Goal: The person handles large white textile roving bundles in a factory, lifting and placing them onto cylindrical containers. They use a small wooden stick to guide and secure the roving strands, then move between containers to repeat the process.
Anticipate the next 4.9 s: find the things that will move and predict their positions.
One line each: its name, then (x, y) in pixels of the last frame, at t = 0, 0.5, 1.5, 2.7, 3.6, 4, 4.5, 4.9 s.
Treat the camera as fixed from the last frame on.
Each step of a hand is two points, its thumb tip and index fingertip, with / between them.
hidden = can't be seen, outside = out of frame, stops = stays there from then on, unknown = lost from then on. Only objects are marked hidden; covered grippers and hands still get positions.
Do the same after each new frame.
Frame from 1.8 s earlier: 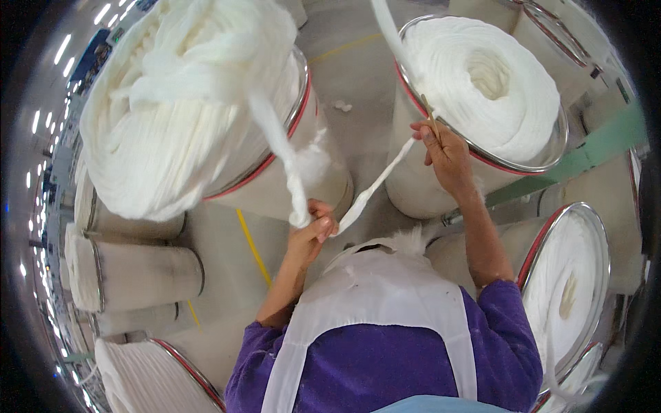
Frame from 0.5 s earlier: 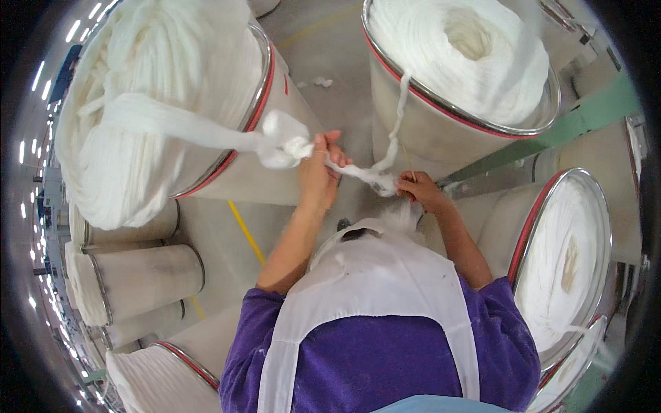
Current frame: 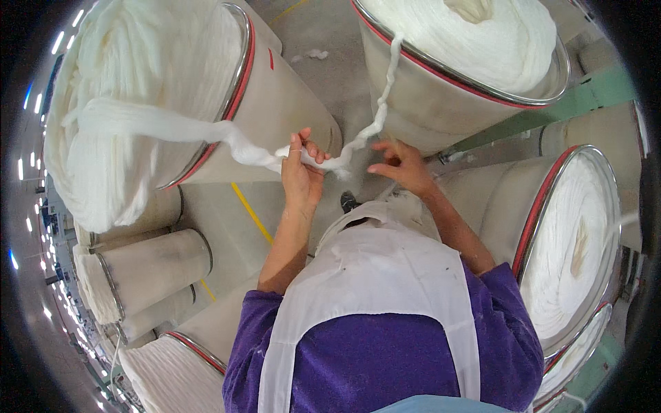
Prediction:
small wooden stick: (393, 145) (382, 158) (427, 283) (390, 339) hidden hidden hidden (494, 408)
can heaped with white roving: (181, 367) (181, 367) (181, 367) (227, 347) outside (278, 390) (302, 399) (316, 338)
long white roving strand: (201, 130) (199, 154) (268, 235) (268, 235) (268, 235) hidden hidden hidden
left hand: (291, 136)/(309, 131) (281, 189)/(281, 181) (307, 300)/(304, 293) (179, 312)/(169, 309) outside outside/(330, 412) (297, 392)/(290, 384) (269, 381)/(259, 366)
right hand: (376, 171)/(380, 161) (379, 172)/(381, 167) (427, 298)/(433, 288) (389, 350)/(393, 341) outside (388, 365)/(376, 366) outside outside/(473, 404)

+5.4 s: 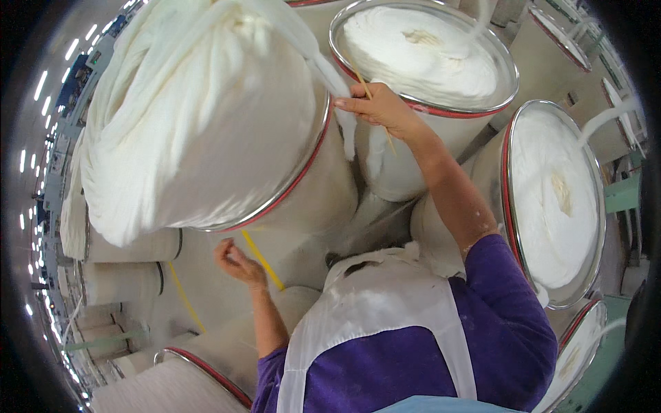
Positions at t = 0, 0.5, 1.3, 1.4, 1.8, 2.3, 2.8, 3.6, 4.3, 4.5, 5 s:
small wooden stick: (372, 103) (381, 181) hidden hidden hidden (428, 179) (414, 210) (443, 263) (400, 212) (404, 207) (415, 246)
long white roving strand: (325, 72) (314, 84) (315, 46) (314, 70) (327, 113) (323, 100) (308, 113) (281, 96) stops
short white roving tail: (378, 150) (378, 150) (378, 150) (378, 150) (378, 150) (378, 150) (378, 150) (381, 103) (382, 128) (380, 128) (380, 143)
left hand: (231, 243)/(230, 237) (335, 107)/(342, 95) (339, 141)/(338, 114) (339, 143)/(336, 115) (325, 169)/(321, 113) (364, 134)/(389, 145) (323, 124)/(354, 136) (397, 119)/(379, 109) (373, 130)/(386, 141) (373, 125)/(384, 138) (359, 165)/(381, 172)
right hand: (337, 104)/(352, 112) (356, 197)/(360, 197) (407, 27)/(392, 32) (456, 50)/(434, 50) (436, 237)/(438, 242) (398, 208)/(403, 188) (400, 231)/(406, 237) (426, 268)/(435, 263) (378, 223)/(385, 229) (390, 229)/(402, 236) (409, 254)/(413, 250)

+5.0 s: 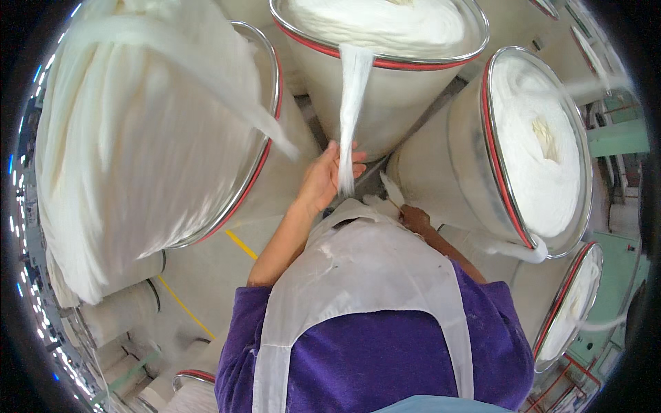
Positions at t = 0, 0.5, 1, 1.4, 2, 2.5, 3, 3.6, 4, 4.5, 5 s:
small wooden stick: (401, 212) (344, 169) (391, 97) (384, 115) (401, 97) (388, 98) (428, 88) (360, 25) outside outside (386, 0)
long white roving strand: (222, 85) (222, 85) (237, 101) (255, 86) (224, 82) (215, 57) (212, 39) (185, 37) (184, 39) (188, 40) outside
short white roving tail: (350, 114) (350, 109) (367, 81) (366, 86) (373, 82) (368, 65) (379, 80) (350, 91) (367, 90) (373, 80) (375, 77)
left hand: (331, 141)/(355, 145) (340, 166)/(344, 161) (301, 150)/(296, 141) (329, 134)/(340, 133) (313, 105)/(324, 98) (373, 100)/(343, 62) (369, 89)/(368, 72) (380, 107)/(370, 90) (388, 103)/(389, 93) (384, 92)/(395, 82) (391, 85)/(401, 84)
right hand: (396, 221)/(400, 216) (366, 162)/(344, 150) (372, 103)/(367, 120) (358, 142)/(363, 128) (375, 119)/(373, 115) (364, 116)/(364, 131) (423, 26)/(381, 68) (342, 53)/(321, 54) (360, 52)/(352, 44) (359, 55)/(359, 46) (367, 45)/(366, 35)

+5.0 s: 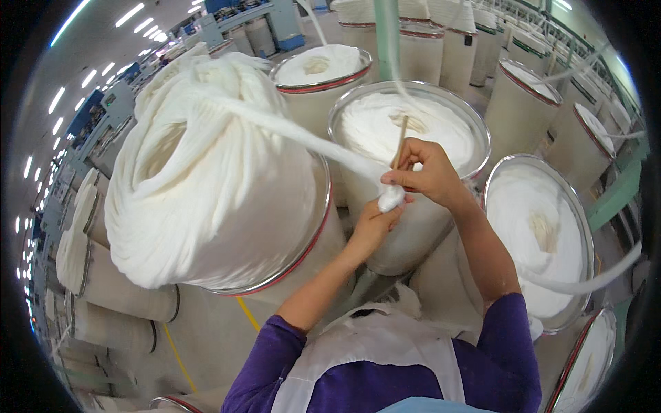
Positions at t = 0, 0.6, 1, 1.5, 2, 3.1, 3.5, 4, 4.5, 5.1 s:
small wooden stick: (400, 145) (394, 148) hidden hidden hidden (324, 88) (284, 54) (293, 221) (319, 376) outside
can heaped with white roving: (170, 406) (170, 406) (170, 406) (170, 406) (170, 406) (170, 406) (170, 406) (170, 406) (170, 406) outside
long white roving strand: (315, 142) (309, 135) (326, 154) (391, 149) (335, 195) stops
short white roving tail: (390, 198) (382, 190) (382, 193) (380, 206) (374, 212) (374, 212) (374, 212) (374, 212) (374, 212) hidden
left hand: (404, 203)/(412, 202) (402, 198)/(405, 205) (402, 239)/(402, 233) (397, 258)/(399, 215) (364, 250)/(356, 237) (321, 312)/(316, 302) (307, 346)/(300, 339) (298, 332)/(291, 322) outside outside
right hand: (386, 177)/(387, 169) (377, 174)/(383, 164) (359, 137)/(347, 140) (475, 254)/(462, 253) (421, 225)/(413, 228) (264, 58)/(284, 66) (245, 18)/(252, 24) (322, 302)/(323, 297) (322, 380)/(310, 378) outside

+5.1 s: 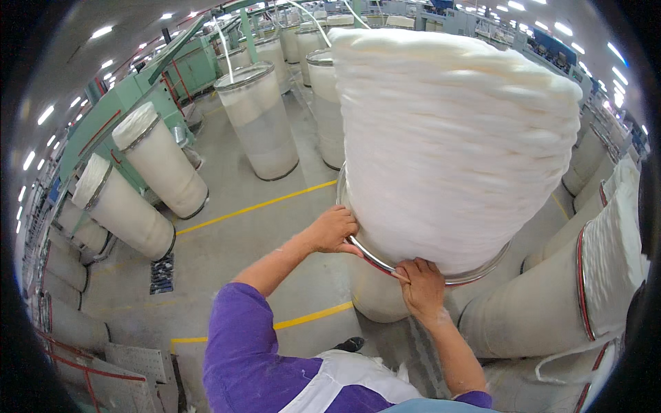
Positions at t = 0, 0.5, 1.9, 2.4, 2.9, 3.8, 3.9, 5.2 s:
can heaped with white roving: (439, 181) (441, 217) outside outside (423, 387) (492, 398) stops
left hand: (360, 258)/(349, 235) (424, 339)/(414, 324) outside outside outside outside outside unknown
right hand: (397, 273)/(403, 270) (476, 318)/(474, 318) outside unknown

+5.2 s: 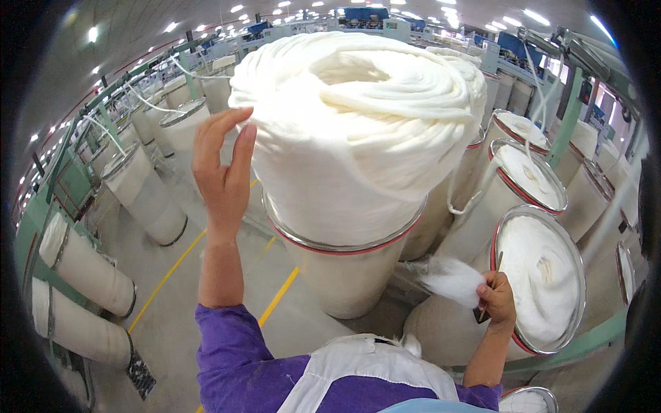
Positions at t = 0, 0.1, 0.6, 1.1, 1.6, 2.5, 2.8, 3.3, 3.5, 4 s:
small wooden stick: (498, 268) (501, 266) (500, 266) (503, 266) (471, 263) (436, 297) (433, 313) (415, 389) (425, 380) (451, 353)
long white roving strand: (356, 170) (356, 170) (313, 138) (393, 205) (408, 235) (470, 216) (472, 214) (458, 208) (458, 196) (458, 196)
short white roving tail: (454, 281) (458, 277) (460, 272) (467, 264) (442, 265) (482, 284) (482, 284) (482, 284) (482, 284) (476, 288)
left hand: (248, 128)/(248, 114) (260, 95)/(258, 82) (280, 66)/(270, 69) (374, 260)/(389, 241) (359, 312)/(360, 306) (452, 252)/(455, 268) (450, 237)/(451, 254) (434, 277)/(434, 277) (437, 315)/(438, 304) (442, 300)/(445, 302)
right hand: (479, 288)/(475, 291) (483, 284)/(478, 289) (482, 280)/(477, 284) (487, 270)/(481, 278) (459, 270)/(465, 268) (417, 299)/(425, 294) (413, 310)/(413, 320) (410, 373)/(405, 380) (397, 386)/(403, 388) (433, 351)/(436, 354)

